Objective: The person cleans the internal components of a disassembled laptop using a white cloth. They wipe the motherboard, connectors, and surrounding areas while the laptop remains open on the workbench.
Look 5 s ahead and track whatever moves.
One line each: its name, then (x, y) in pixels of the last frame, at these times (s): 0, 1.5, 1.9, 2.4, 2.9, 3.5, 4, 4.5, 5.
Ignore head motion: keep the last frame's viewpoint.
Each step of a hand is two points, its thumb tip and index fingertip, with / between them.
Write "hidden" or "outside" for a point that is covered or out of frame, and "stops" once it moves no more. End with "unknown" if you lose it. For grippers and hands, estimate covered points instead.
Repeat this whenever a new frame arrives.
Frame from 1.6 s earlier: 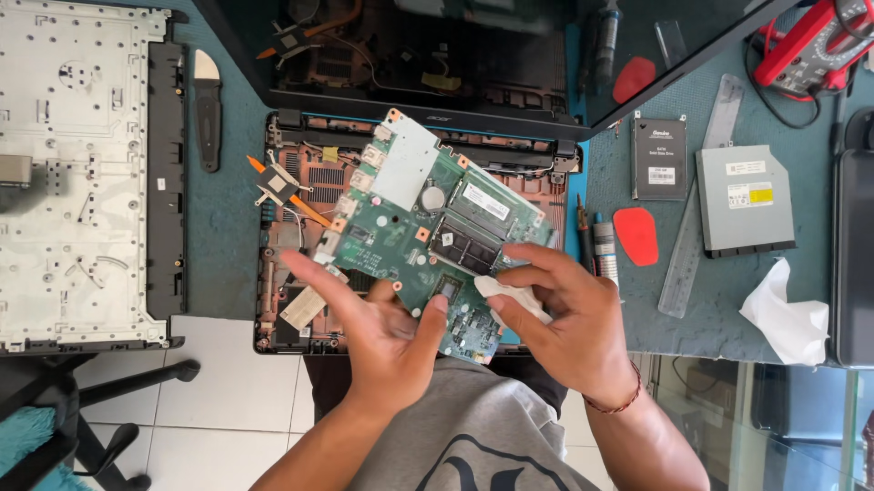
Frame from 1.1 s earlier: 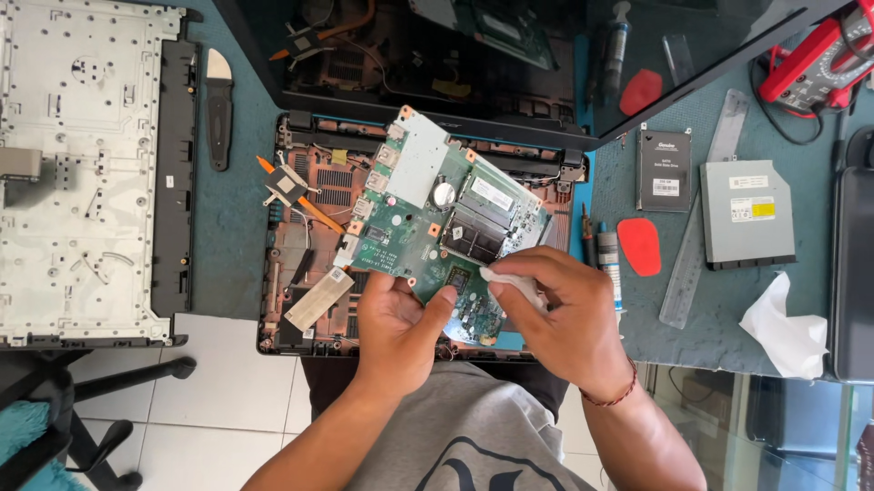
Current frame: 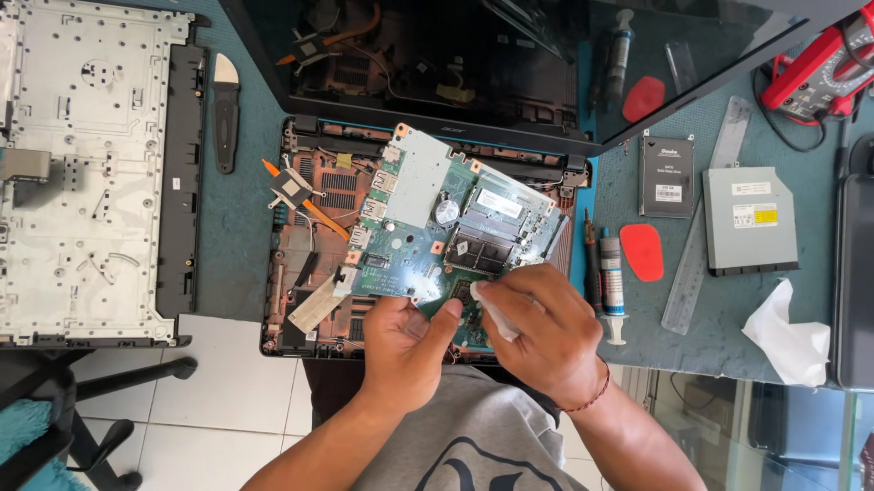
white wiping cloth: (494, 311) (482, 321) (487, 324) (484, 326) (486, 329) (487, 324) (501, 322) (491, 331) (486, 334)
left hand: (455, 307)/(410, 335) (451, 312)/(412, 348) (450, 313)/(414, 356) (456, 317)/(414, 352) (455, 318)/(428, 345) (451, 316)/(416, 352) (450, 318)/(409, 349) (450, 308)/(446, 302) (447, 314)/(438, 317)
right hand: (489, 290)/(482, 292) (471, 303)/(468, 296) (473, 305)/(472, 298) (473, 305)/(470, 305) (470, 308)/(467, 303) (470, 305)/(467, 298) (480, 305)/(477, 296) (491, 314)/(466, 310) (469, 320)/(464, 313)

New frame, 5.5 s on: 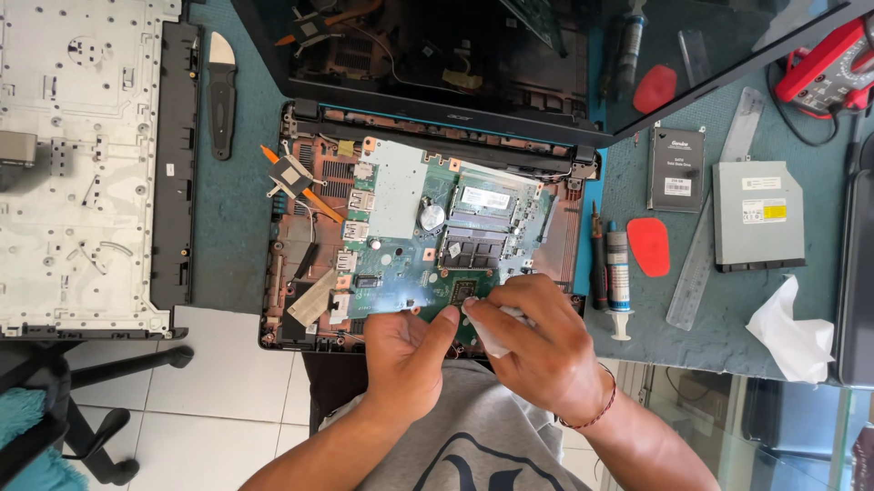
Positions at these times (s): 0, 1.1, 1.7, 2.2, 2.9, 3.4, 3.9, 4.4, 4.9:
white wiping cloth: (497, 329) (501, 324) (508, 316) (504, 316) (504, 314) (502, 311) (541, 303) (537, 324) (594, 313)
left hand: (452, 311)/(410, 343) (453, 313)/(448, 287) (453, 312)/(445, 290) (453, 311)/(446, 287) (451, 311)/(445, 275) (450, 311)/(445, 280) (445, 311)/(442, 285) (427, 300)/(334, 238) (429, 289)/(422, 239)
right hand: (474, 319)/(472, 307) (497, 321)/(477, 313) (500, 311)/(487, 305) (489, 315)/(477, 309) (488, 311)/(477, 309) (488, 307)/(477, 304) (514, 299)/(507, 290) (540, 310)/(522, 292) (592, 295)/(596, 297)

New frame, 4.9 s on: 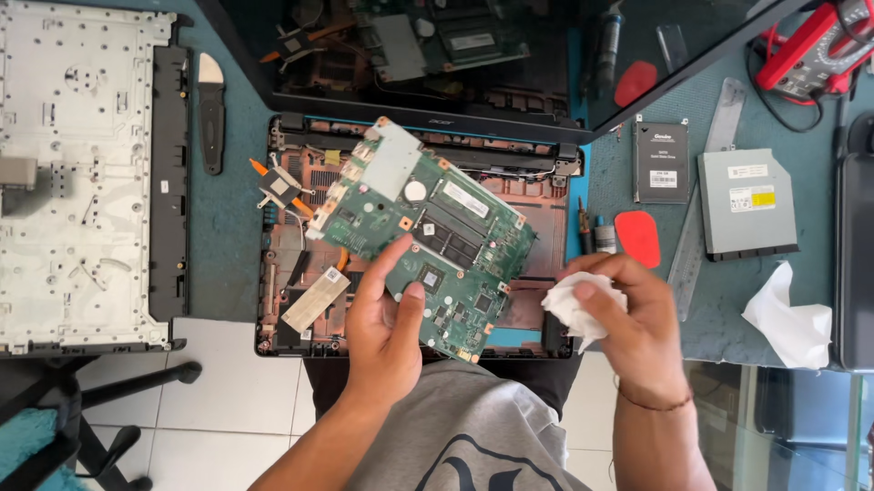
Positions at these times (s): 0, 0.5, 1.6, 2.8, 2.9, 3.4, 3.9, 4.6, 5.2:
green laptop motherboard: (423, 235) (432, 247) (439, 245) stops
white wiping cloth: (582, 306) (526, 299) (528, 281) (523, 399) (520, 405) (510, 398) (495, 359) (520, 352) (513, 330)
left hand: (416, 288)/(410, 240) (441, 302)/(405, 252) (419, 311)/(431, 288) (517, 371)/(528, 361) (521, 388)/(531, 368) (512, 382)/(513, 378) (472, 348)/(475, 337) (481, 336)/(443, 264) (484, 369)/(499, 333)
right hand: (579, 288)/(583, 290) (515, 281)/(533, 289) (520, 267)/(535, 263) (526, 377)/(529, 372) (532, 380)/(530, 377) (519, 393)/(524, 369) (526, 372)/(524, 364) (535, 366)/(574, 350) (521, 364)/(525, 342)

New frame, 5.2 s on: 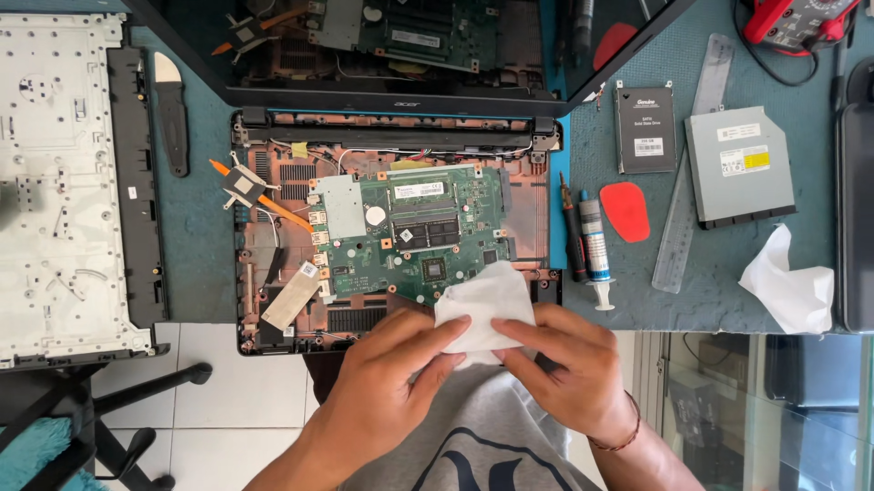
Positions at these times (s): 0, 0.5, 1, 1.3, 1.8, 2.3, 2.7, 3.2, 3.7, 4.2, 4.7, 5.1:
white wiping cloth: (485, 314) (482, 359) (484, 366) (485, 342) (473, 327) (481, 320) (471, 327) (478, 341) (465, 360) (473, 352) (535, 293) (518, 240)
left hand: (457, 356)/(468, 318) (444, 343)/(450, 325) (455, 340)/(469, 329) (460, 344)/(462, 311) (461, 362)/(468, 319) (460, 355)/(473, 340) (451, 339)/(454, 318) (454, 341)/(454, 307) (435, 330)/(422, 311) (456, 366)/(460, 355) (350, 280)/(302, 254) (361, 259)/(307, 223)
right hand: (498, 347)/(499, 325) (502, 339)/(502, 324) (492, 342)/(496, 336) (491, 346)/(492, 319) (499, 344)/(499, 350) (499, 353)/(495, 343) (491, 340)/(489, 343) (470, 351)/(468, 324) (469, 374)/(470, 371) (469, 368)/(469, 356) (533, 286)/(536, 276) (534, 235)/(516, 238)

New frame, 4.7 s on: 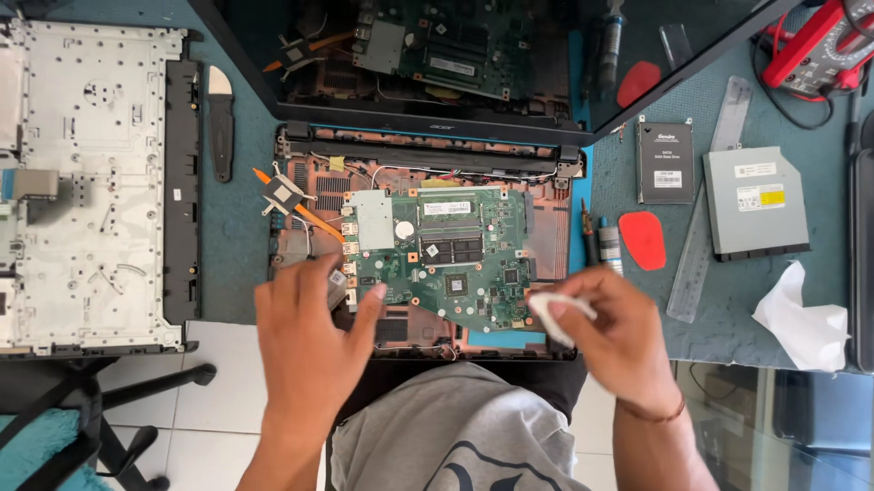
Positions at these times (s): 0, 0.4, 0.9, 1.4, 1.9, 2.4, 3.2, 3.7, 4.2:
white wiping cloth: (556, 312) (541, 261) (573, 264) (573, 275) (590, 282) (556, 310) (520, 313) (511, 316) (502, 324)
left hand: (380, 288)/(336, 260) (391, 269)/(343, 231) (382, 288)/(329, 242) (441, 315)/(398, 359) (440, 304)/(392, 345) (453, 308)/(405, 356) (464, 317)/(449, 366) (464, 320)/(436, 374) (460, 322)/(431, 368)
right hand: (554, 306)/(557, 296) (557, 256)/(539, 258) (530, 265)/(555, 246) (530, 266)/(563, 254) (571, 263)/(569, 261) (525, 299)/(529, 290) (496, 303)/(505, 295) (490, 304)/(497, 297) (485, 303)/(485, 308)

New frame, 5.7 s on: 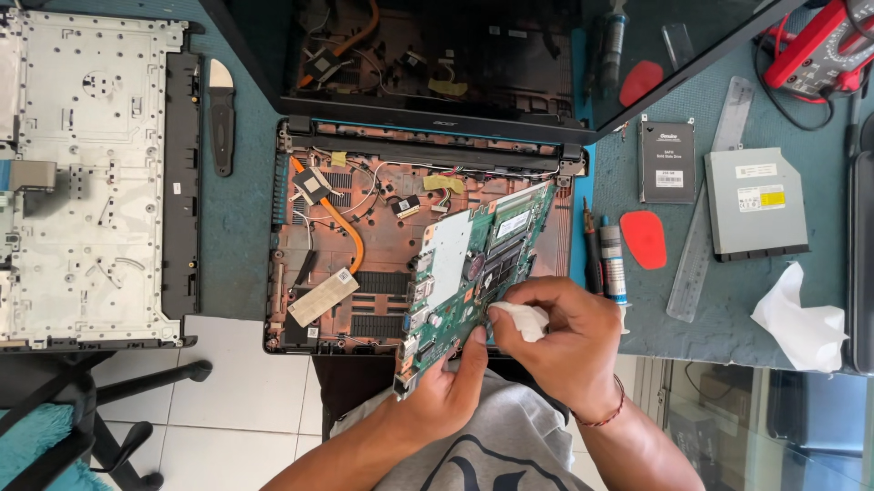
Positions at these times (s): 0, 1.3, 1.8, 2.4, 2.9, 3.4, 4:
green laptop motherboard: (474, 280) (467, 274) (461, 257) (464, 257) (472, 264) (471, 268) (467, 273)
left hand: (483, 338)/(485, 295) (477, 339)/(482, 294) (463, 324)/(443, 347) (464, 324)/(429, 360) (471, 333)/(431, 375) (478, 337)/(492, 309) (478, 339)/(489, 304)
right hand: (495, 310)/(513, 299) (493, 310)/(511, 300) (508, 306)/(509, 297) (502, 311)/(503, 306) (506, 308)/(502, 302) (503, 308)/(500, 303) (501, 310)/(496, 305)

